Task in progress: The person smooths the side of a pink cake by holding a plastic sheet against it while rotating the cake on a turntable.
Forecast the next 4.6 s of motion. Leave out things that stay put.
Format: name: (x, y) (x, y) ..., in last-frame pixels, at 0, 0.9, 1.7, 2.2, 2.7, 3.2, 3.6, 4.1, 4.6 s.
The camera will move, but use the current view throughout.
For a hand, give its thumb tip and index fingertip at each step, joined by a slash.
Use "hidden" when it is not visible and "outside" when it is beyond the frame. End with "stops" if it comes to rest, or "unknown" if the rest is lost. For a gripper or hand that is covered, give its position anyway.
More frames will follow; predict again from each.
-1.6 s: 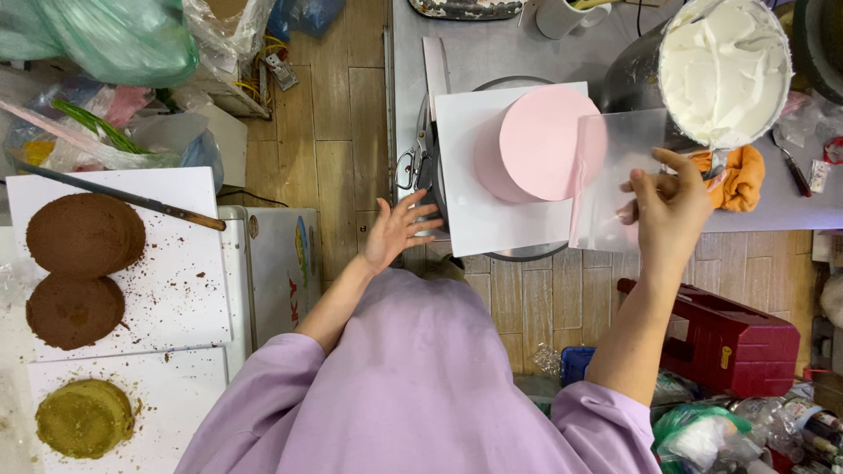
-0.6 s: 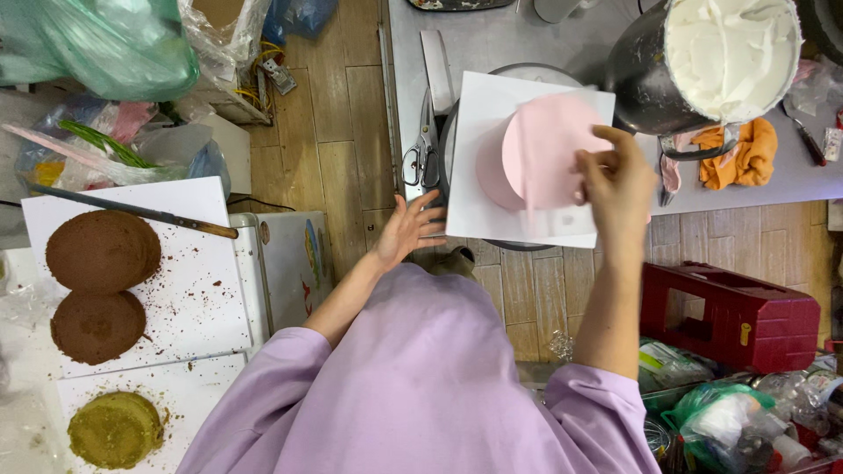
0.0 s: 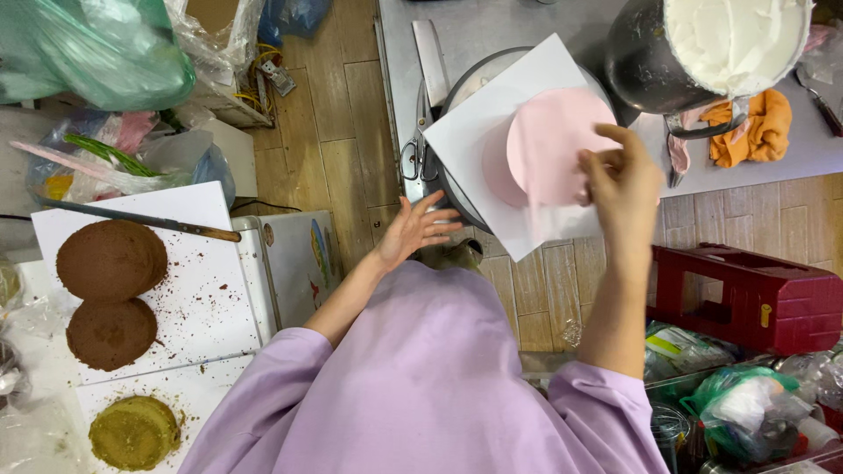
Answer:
clear plastic scraper sheet: (569, 171) (590, 169) (649, 153) (668, 177) (619, 161) (622, 179) (609, 154) (642, 153) (664, 162)
pink cake on square white board: (547, 150) (568, 153) (580, 139) (565, 120) (569, 118) (553, 150) (546, 126) (578, 130) (552, 148)
left hand: (401, 199)/(441, 191) (412, 201)/(445, 195) (417, 206)/(449, 196) (445, 217)/(489, 229) (409, 192)/(449, 189) (362, 181)/(407, 156) (357, 195)/(402, 169) (376, 195)/(419, 174) (415, 202)/(461, 198)
right hand: (582, 155)/(595, 130) (605, 158)/(620, 132) (669, 144)/(683, 121) (701, 170)/(710, 150) (640, 154)/(650, 132) (647, 173)/(658, 151) (634, 144)/(643, 122) (667, 146)/(680, 124) (701, 151)/(713, 123)

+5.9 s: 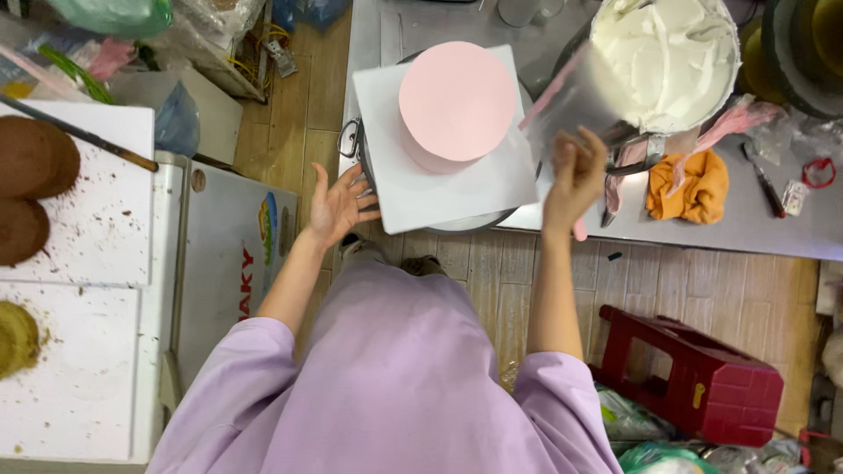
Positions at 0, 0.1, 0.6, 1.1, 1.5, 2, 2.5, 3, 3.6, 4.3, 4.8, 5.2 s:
clear plastic scraper sheet: (574, 108) (558, 100) (523, 136) (497, 172) (514, 180) (500, 154) (497, 173) (520, 159) (505, 160) (519, 155) (575, 256) (532, 289)
pink cake on square white board: (456, 108) (458, 96) (452, 95) (440, 115) (461, 116) (457, 90) (442, 116) (473, 96) (446, 113) (466, 87) (436, 96) (447, 86)
left hand: (315, 163)/(369, 160) (317, 166)/(367, 161) (322, 191)/(368, 185) (325, 179)/(370, 175) (306, 173)/(355, 163) (317, 185)/(373, 175) (326, 179)/(378, 177) (338, 185)/(397, 180) (322, 187)/(382, 183) (303, 194)/(365, 167) (366, 206)/(387, 200) (367, 202)/(375, 181)
right hand: (570, 144)/(579, 128) (557, 138)/(568, 119) (514, 175)/(516, 160) (487, 214)/(494, 202) (499, 216)/(507, 204) (482, 196)/(490, 183) (482, 215)/(488, 205) (496, 198)/(503, 191) (488, 203)/(494, 193) (510, 205)/(515, 188) (566, 285)/(571, 273) (526, 319)/(531, 307)

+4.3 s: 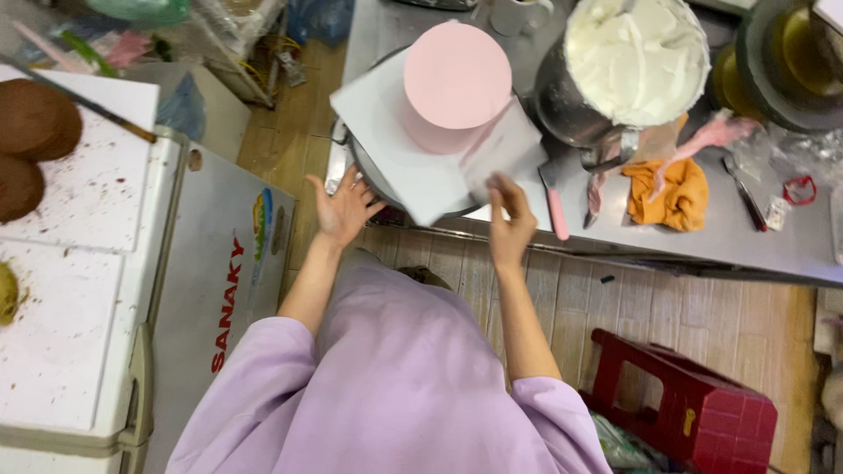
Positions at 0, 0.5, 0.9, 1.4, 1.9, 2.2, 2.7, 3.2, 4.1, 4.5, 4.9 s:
clear plastic scraper sheet: (502, 145) (555, 246) (514, 278) (518, 291) (565, 273) (557, 261) (541, 260) (544, 262) (519, 274) (533, 266) (510, 272)
pink cake on square white board: (456, 87) (429, 95) (437, 82) (429, 89) (420, 95) (415, 100) (419, 119) (428, 120) (423, 105) (425, 97) (428, 96)
round metal cake turntable: (433, 130) (424, 142) (423, 127) (417, 129) (414, 139) (418, 142) (424, 150) (430, 148) (429, 151) (426, 143) (425, 140)
left hand: (300, 174)/(361, 160) (359, 195)/(381, 195) (360, 188)/(370, 174) (362, 193)/(333, 150) (360, 221)/(337, 185) (372, 202)/(370, 202) (393, 228)/(376, 197) (408, 233)/(388, 198) (397, 235)/(378, 204) (372, 220)/(355, 189) (372, 223)/(359, 186)
right hand: (493, 193)/(498, 177) (547, 274)/(552, 263) (508, 308)/(514, 297) (517, 320)/(522, 309) (567, 302)/(573, 292) (573, 288)/(579, 274) (559, 280)/(566, 264) (563, 285)/(563, 267) (528, 282)/(523, 283) (566, 270)/(550, 272) (516, 289)/(521, 276)

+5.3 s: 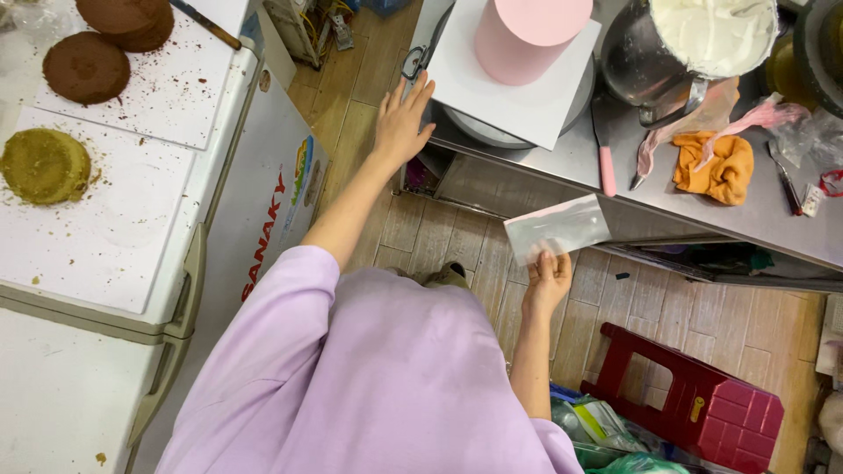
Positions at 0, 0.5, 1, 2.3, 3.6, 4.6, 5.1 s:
clear plastic scraper sheet: (557, 228) (555, 225) (573, 254) (600, 51) (560, 55) (581, 70) (569, 60)
pink cake on square white board: (531, 26) (526, 20) (529, 26) (505, 45) (489, 35) (512, 41) (504, 28)
round metal cake turntable: (511, 70) (508, 64) (506, 70) (480, 78) (487, 82) (487, 70) (491, 79)
left hand: (431, 126)/(431, 83) (436, 87)/(427, 86) (430, 88)/(426, 90) (386, 133)/(408, 131) (406, 150)/(437, 148) (374, 148)/(409, 128) (384, 164)/(414, 142)
right hand: (545, 253)/(556, 242) (545, 249)/(555, 239) (558, 273)/(571, 265) (601, 88)/(603, 75) (556, 90)/(551, 84) (569, 109)/(566, 102) (556, 99)/(553, 91)

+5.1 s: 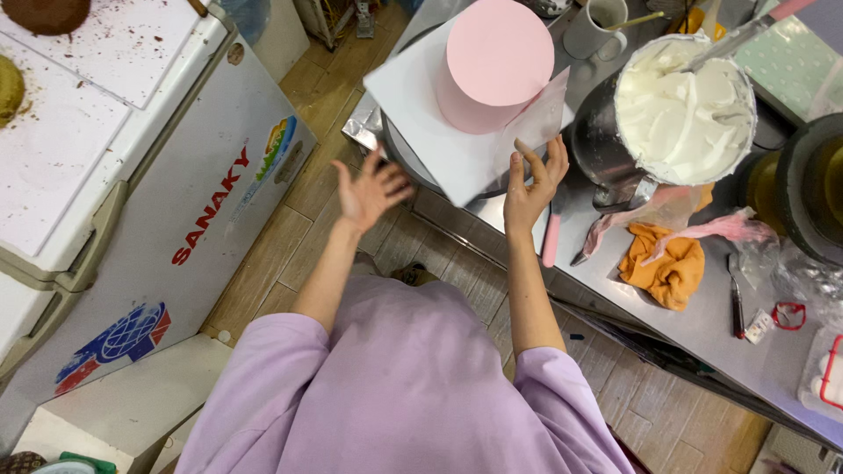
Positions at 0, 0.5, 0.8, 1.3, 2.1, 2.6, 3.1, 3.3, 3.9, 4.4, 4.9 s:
clear plastic scraper sheet: (537, 121) (524, 128) (531, 139) (545, 130) (516, 134) (537, 148) (582, 214) (570, 224) (511, 105) (537, 71) (496, 50)
pink cake on square white board: (494, 66) (472, 76) (482, 89) (504, 73) (469, 84) (498, 92) (490, 69) (480, 74) (484, 71) (506, 74) (508, 75)
round metal cake turntable: (469, 112) (467, 112) (468, 104) (467, 107) (466, 112) (467, 111) (459, 117) (461, 121) (463, 121) (481, 98) (484, 92)
left hand: (329, 163)/(378, 149) (333, 160)/(384, 151) (322, 151)/(375, 140) (326, 154)/(378, 143) (335, 168)/(389, 162) (343, 161)/(395, 157) (294, 164)/(355, 137) (297, 166)/(356, 139) (307, 135)/(372, 126) (337, 99)/(397, 123) (353, 82)/(406, 116)
right hand: (514, 155)/(515, 147) (503, 163)/(505, 153) (509, 173)/(511, 165) (516, 164)/(519, 156) (494, 172)/(497, 165) (511, 186)/(519, 182) (591, 228)/(580, 229) (630, 241)/(604, 228) (528, 81)/(536, 63) (553, 51)/(566, 32) (509, 27)/(523, 11)

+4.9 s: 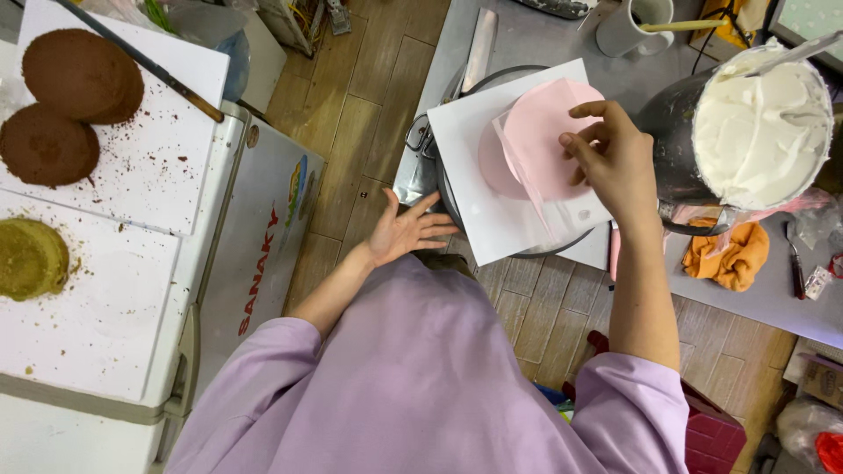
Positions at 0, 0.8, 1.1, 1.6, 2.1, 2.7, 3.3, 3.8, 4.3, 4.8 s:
clear plastic scraper sheet: (553, 163) (578, 165) (568, 181) (615, 190) (624, 196) (634, 198) (601, 185) (612, 173) (587, 159) (662, 216)
pink cake on square white board: (545, 141) (545, 148) (548, 158) (549, 168) (554, 172) (566, 177) (579, 168) (580, 153) (571, 144) (556, 137)
left hand: (385, 191)/(439, 193) (381, 172)/(434, 177) (386, 155)/(438, 158) (377, 146)/(434, 148) (378, 154)/(433, 164) (378, 154)/(431, 157) (396, 160)/(441, 170) (397, 166)/(445, 182) (405, 175)/(454, 191) (398, 174)/(451, 192)
right hand: (565, 140)/(577, 117) (593, 140)/(607, 122) (581, 153)/(594, 135) (630, 168)/(650, 152) (635, 176)/(658, 161) (649, 175)/(672, 160) (623, 158)/(644, 141) (635, 148)/(657, 128) (603, 133)/(622, 113) (688, 221)/(717, 189)

